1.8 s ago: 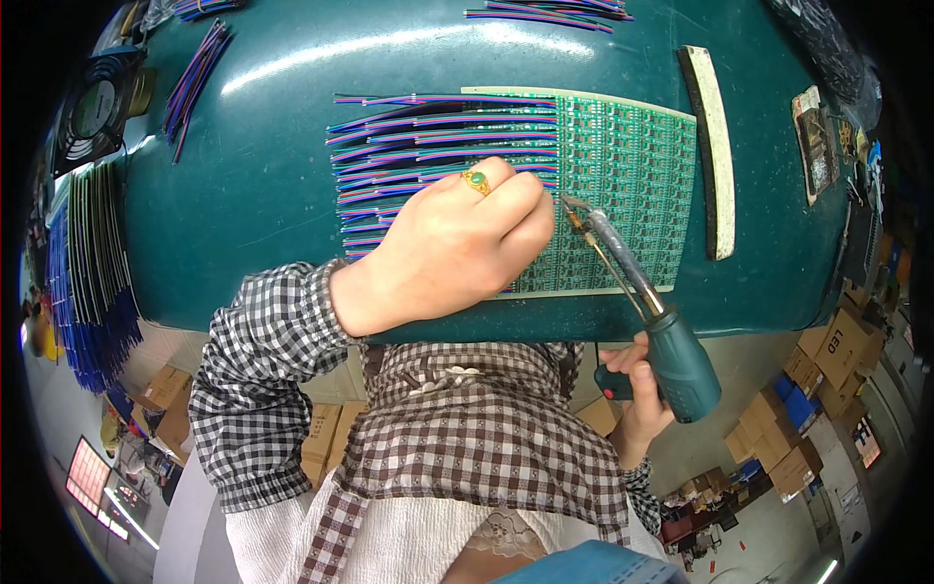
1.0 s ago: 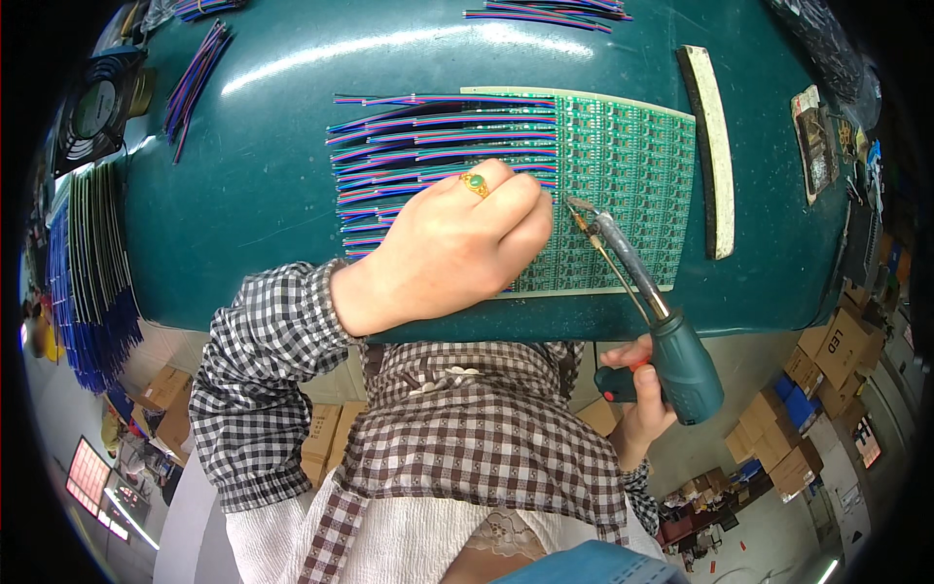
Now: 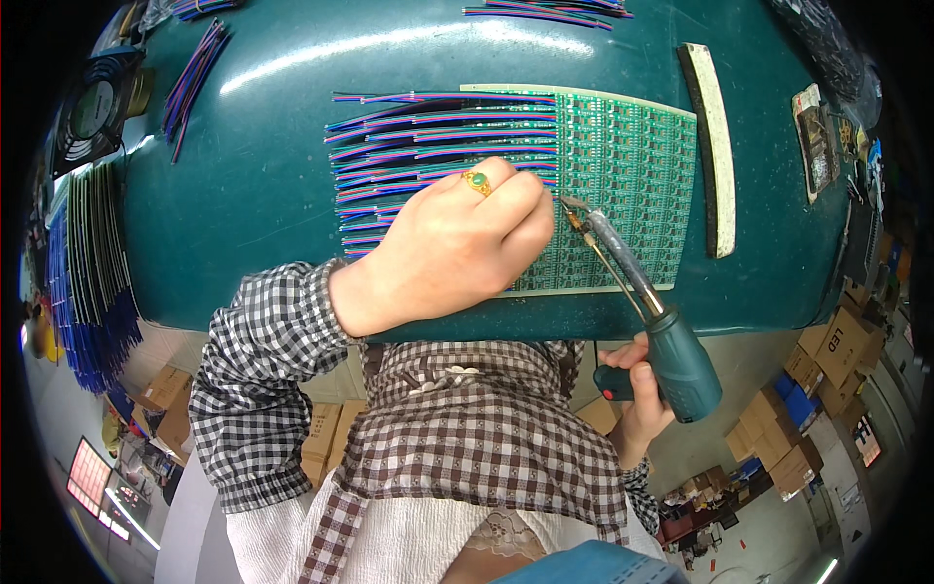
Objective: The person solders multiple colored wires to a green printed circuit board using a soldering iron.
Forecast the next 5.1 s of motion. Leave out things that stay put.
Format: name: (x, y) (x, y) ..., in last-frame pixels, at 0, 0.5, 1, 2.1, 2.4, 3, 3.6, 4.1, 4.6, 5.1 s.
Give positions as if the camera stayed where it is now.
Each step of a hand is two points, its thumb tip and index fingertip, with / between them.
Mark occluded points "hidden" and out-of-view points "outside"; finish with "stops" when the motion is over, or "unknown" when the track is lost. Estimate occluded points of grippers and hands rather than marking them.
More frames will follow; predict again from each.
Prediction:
teal soldering gun: (670, 337) (673, 340) (673, 341) (675, 341) (666, 338) (759, 346) (824, 282) (793, 318) (748, 334) (714, 349)
multicolored ribbon wire: (553, 194) (553, 194) (554, 195) (552, 194) (553, 194) (543, 197) (533, 200) stops
multicolored ribbon wire: hidden hidden hidden hidden hidden hidden hidden (564, 63) (541, 209) (546, 213)
left hand: (511, 232)/(539, 199) (510, 232)/(540, 201) (511, 231)/(538, 200) (510, 230)/(540, 199) (510, 230)/(540, 199) (497, 227)/(544, 195) (507, 36)/(514, 23) (546, 51)/(538, 37) (498, 258)/(536, 214) (505, 251)/(541, 217)
right hand: (635, 366)/(638, 332) (639, 368)/(642, 332) (639, 370)/(638, 336) (638, 371)/(643, 334) (633, 369)/(636, 334) (735, 368)/(732, 329) (808, 287)/(804, 268) (775, 336)/(770, 306) (726, 359)/(716, 323) (693, 381)/(687, 334)

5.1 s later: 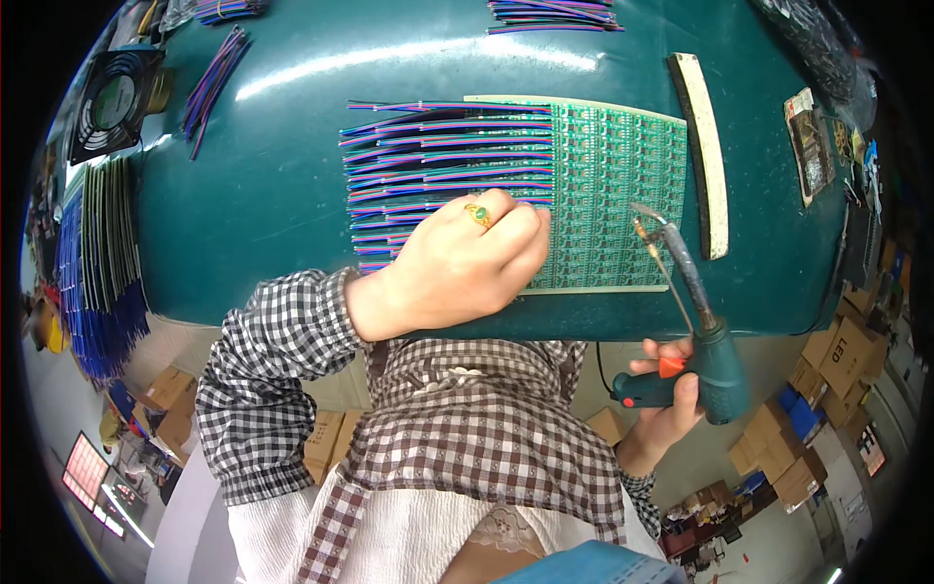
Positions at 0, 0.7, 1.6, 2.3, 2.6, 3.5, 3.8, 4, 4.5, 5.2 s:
teal soldering gun: (714, 347) (659, 353) (654, 351) (660, 352) (700, 345) (719, 343) (666, 348) (664, 349) (659, 348) (666, 350)
right hand: (693, 378)/(687, 334) (620, 377)/(620, 351) (613, 374)/(617, 349) (620, 376)/(625, 346) (671, 374)/(666, 341) (694, 371)/(686, 330) (631, 382)/(628, 352) (625, 381)/(624, 353) (623, 375)/(621, 348) (628, 377)/(630, 345)

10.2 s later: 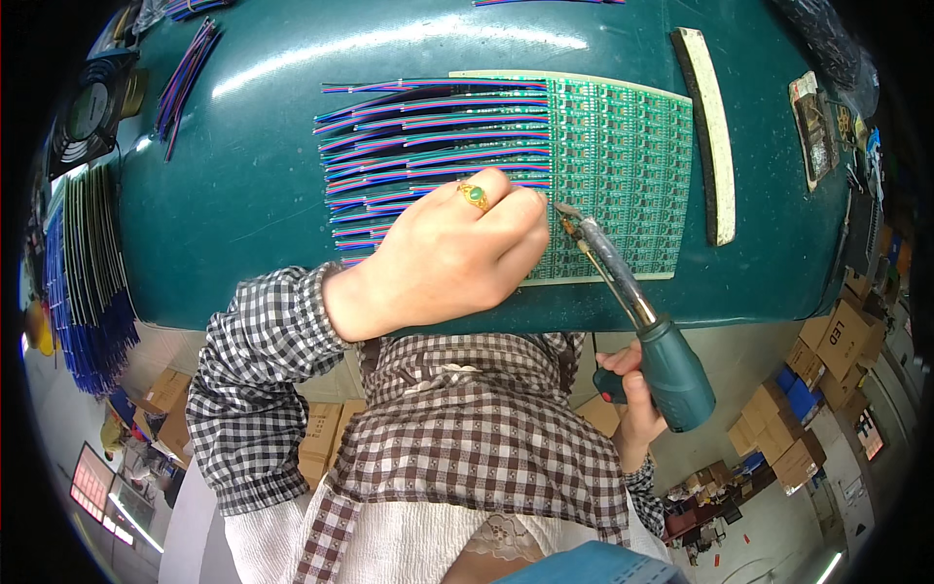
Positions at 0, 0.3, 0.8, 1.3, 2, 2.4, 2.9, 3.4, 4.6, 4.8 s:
teal soldering gun: (663, 347) (661, 345) (669, 348) (698, 333) (754, 317) (753, 315) (752, 317) (750, 321) (676, 350) (666, 349)
multicolored ribbon wire: hidden hidden hidden hidden hidden hidden (554, 45) (542, 210) stops
left hand: (506, 234)/(538, 204) (511, 233)/(539, 203) (507, 235)/(539, 203) (504, 230)/(538, 200) (483, 51)/(481, 39) (508, 46)/(504, 26) (537, 44)/(524, 25) (523, 216)/(541, 197) (507, 247)/(539, 216) (506, 249)/(536, 217)
right hand: (622, 377)/(625, 345) (621, 376)/(628, 337) (631, 377)/(639, 335) (669, 366)/(664, 328) (743, 339)/(724, 309) (739, 339)/(719, 306) (740, 337)/(719, 308) (737, 349)/(715, 316) (642, 381)/(642, 345) (629, 378)/(632, 346)

